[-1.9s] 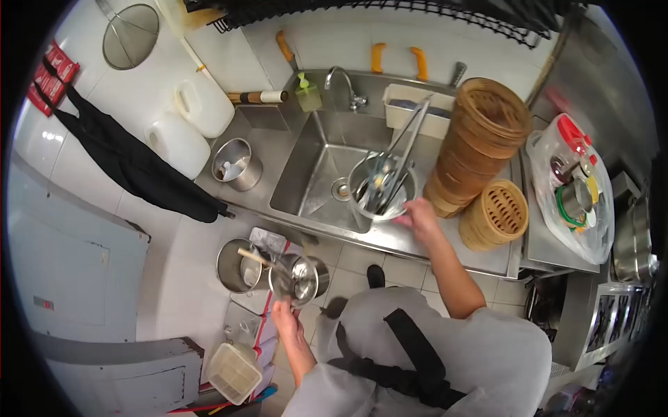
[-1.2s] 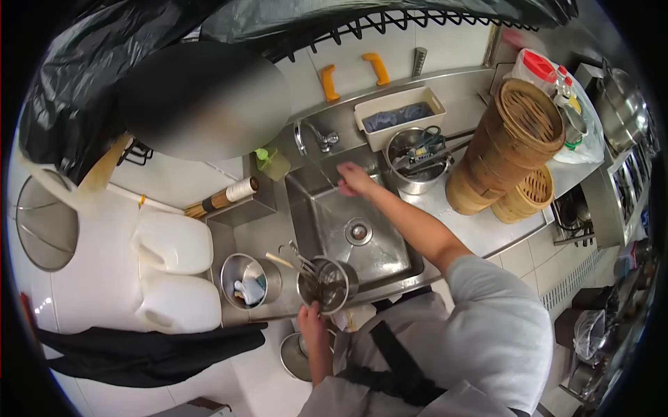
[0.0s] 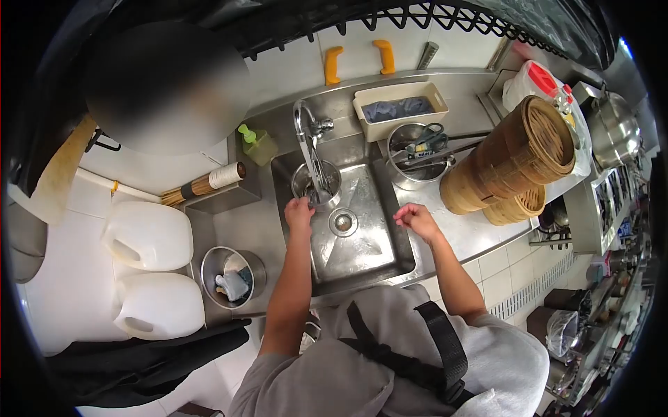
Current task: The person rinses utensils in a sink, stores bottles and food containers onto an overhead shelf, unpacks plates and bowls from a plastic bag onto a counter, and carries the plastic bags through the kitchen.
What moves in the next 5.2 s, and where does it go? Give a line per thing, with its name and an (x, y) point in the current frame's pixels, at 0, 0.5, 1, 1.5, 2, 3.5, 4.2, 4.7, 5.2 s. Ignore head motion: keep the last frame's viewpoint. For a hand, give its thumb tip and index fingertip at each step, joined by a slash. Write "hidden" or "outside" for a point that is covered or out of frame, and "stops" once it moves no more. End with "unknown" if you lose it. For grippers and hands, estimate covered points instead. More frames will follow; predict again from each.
small steel pot with wooden-handled utensils: (316, 182) (316, 200) (320, 193) (320, 193) (321, 192) (322, 197) (294, 238) (280, 287) (279, 290)
large steel pot with tongs and scissors: (416, 154) (416, 154) (416, 154) (416, 154) (417, 155) (413, 162) (355, 192) (327, 189) (325, 197)
left hand: (306, 198)/(307, 199) (305, 218)/(306, 223) (309, 207)/(310, 213) (315, 208)/(314, 212) (314, 208)/(313, 210) (316, 210)/(314, 210) (287, 261)/(286, 259) (276, 307)/(274, 305) (274, 308)/(273, 307)
right hand: (403, 218)/(398, 217) (318, 113)/(320, 123) (334, 119)/(334, 116) (416, 218)/(412, 217) (418, 194)/(427, 178) (423, 195)/(431, 184) (366, 227)/(379, 218) (333, 216)/(347, 206) (345, 222)/(351, 211)

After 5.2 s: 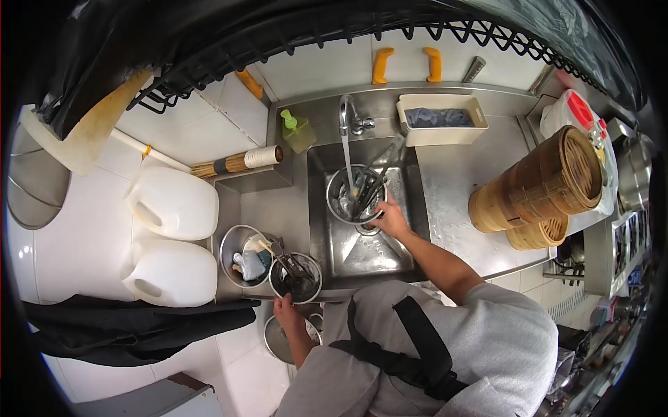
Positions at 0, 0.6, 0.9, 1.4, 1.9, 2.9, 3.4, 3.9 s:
small steel pot with wooden-handled utensils: (295, 277) (296, 284) (307, 272) (419, 235) (465, 251) stops
large steel pot with tongs and scissors: (356, 194) (358, 206) stops
left hand: (288, 294)/(287, 292) (290, 302)/(289, 299) (300, 291)/(298, 286) (399, 239)/(400, 241) (443, 246)/(442, 250) (389, 256)/(389, 257) (368, 256)/(368, 258) (369, 259)/(367, 261)
right hand: (372, 221)/(379, 211) (369, 228)/(373, 218) (382, 233)/(377, 222) (451, 279)/(445, 272) (448, 322)/(446, 324) (442, 322)/(439, 321) (432, 315)/(431, 315) (433, 315)/(432, 315)

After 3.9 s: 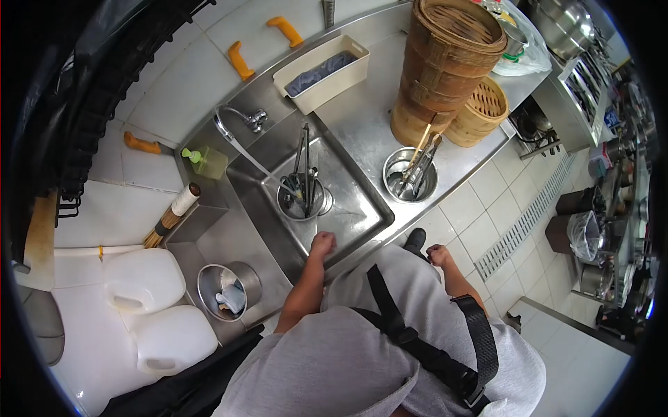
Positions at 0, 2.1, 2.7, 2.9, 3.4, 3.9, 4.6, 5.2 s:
left hand: (333, 234)/(333, 236) (385, 329)/(385, 325) (406, 296)/(400, 295) (425, 288)/(417, 286) (419, 269)/(414, 270) (399, 266)/(395, 265) (372, 278)/(383, 266) (380, 248)/(390, 248)
right hand: (427, 251)/(426, 252) (439, 255)/(437, 252) (463, 262)/(462, 258) (460, 267)/(458, 263) (473, 260)/(474, 257) (457, 263)/(458, 263) (419, 257)/(421, 255) (418, 260)/(420, 261)

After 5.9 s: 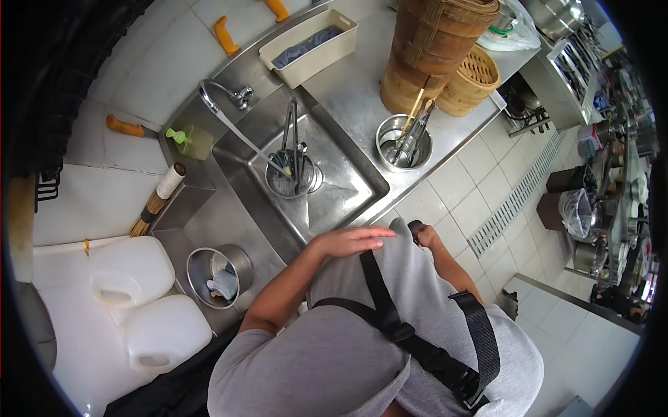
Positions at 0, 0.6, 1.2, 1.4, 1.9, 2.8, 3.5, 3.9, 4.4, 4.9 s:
small steel pot with wooden-handled utensils: (404, 143) (404, 143) (404, 143) (404, 143) (404, 144) (444, 168) (522, 209) (558, 219) (583, 215) (598, 208)
large steel pot with tongs and scissors: (290, 173) (290, 173) (290, 173) (290, 173) (290, 173) (294, 185) (421, 192) (518, 174) (566, 140) (594, 138)
left hand: (379, 244)/(392, 235) (236, 101)/(233, 95) (262, 100)/(257, 92) (264, 89)/(256, 89) (270, 101)/(267, 93) (282, 208)/(279, 202) (397, 218)/(391, 205) (509, 185)/(505, 177) (563, 137)/(561, 133) (594, 136)/(593, 132)
right hand: (413, 232)/(415, 233) (422, 238)/(424, 241) (431, 186)/(428, 190) (432, 161)/(428, 166) (425, 153)/(428, 163) (459, 187)/(458, 191) (527, 225)/(528, 230) (560, 234)/(560, 241) (583, 226)/(583, 229) (599, 216)/(598, 216)

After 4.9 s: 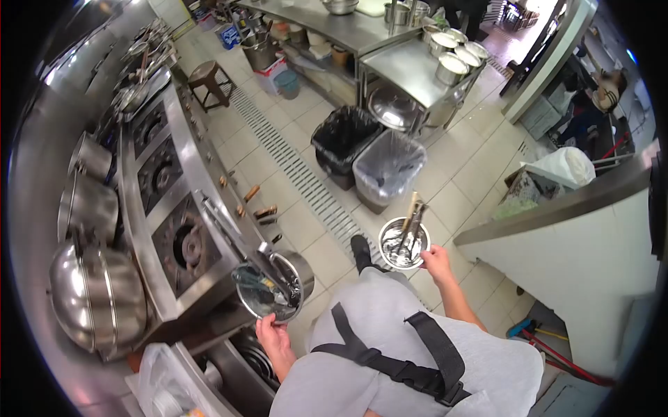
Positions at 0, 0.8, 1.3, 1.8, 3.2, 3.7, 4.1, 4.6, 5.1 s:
small steel pot with wooden-handled utensils: (404, 243) (324, 71) (337, 35) (366, 23) hidden hidden hidden hidden hidden
large steel pot with tongs and scissors: (272, 286) (212, 146) (207, 116) (213, 101) (243, 278) (198, 320) (196, 341) (181, 357) (150, 375)
clear plastic bag of containers and dishes: (172, 386) (172, 386) (172, 386) (172, 386) (172, 386) (172, 386) (184, 406) outside outside
left hand: (271, 316)/(266, 312) (204, 170)/(205, 172) (203, 131)/(206, 138) (208, 115)/(210, 122) (257, 298)/(257, 297) (172, 356)/(178, 362) (160, 359)/(145, 362) outside/(206, 416) outside
right hand: (420, 253)/(420, 255) (335, 74)/(337, 76) (344, 38)/(345, 40) (370, 25)/(371, 27) (235, 249)/(237, 245) (192, 300)/(192, 302) (187, 328)/(188, 327) (181, 357)/(180, 358) (157, 377)/(157, 375)

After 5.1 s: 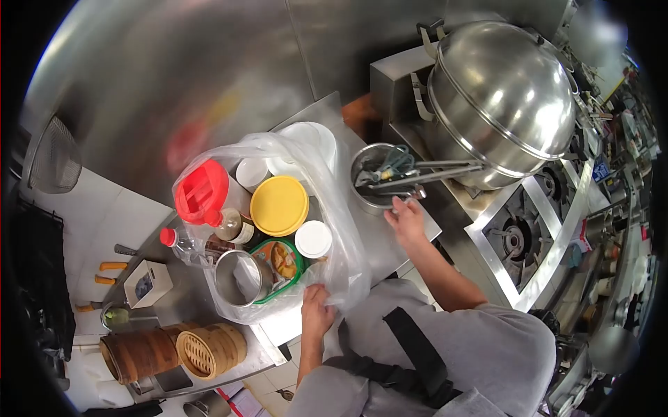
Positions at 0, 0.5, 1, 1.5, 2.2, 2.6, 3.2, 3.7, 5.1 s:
large steel pot with tongs and scissors: (383, 177) (363, 137) (357, 124) (353, 125) stops
translucent container with red lid: (209, 193) (209, 193) (209, 193) (209, 193) (209, 193) (205, 195) (190, 186) (116, 150) outside
left hand: (328, 305)/(328, 297) (333, 304)/(331, 294) (337, 305)/(333, 294) (338, 303)/(335, 294) (330, 333)/(316, 321) (334, 357)/(324, 353) (286, 381)/(283, 378) (294, 378)/(292, 376) outside
right hand: (395, 201)/(397, 201) (385, 146)/(385, 143) (376, 125)/(376, 124) (366, 112)/(381, 99) (308, 100)/(321, 101) (225, 201)/(205, 189) (201, 205)/(186, 187) (119, 171)/(94, 143) outside

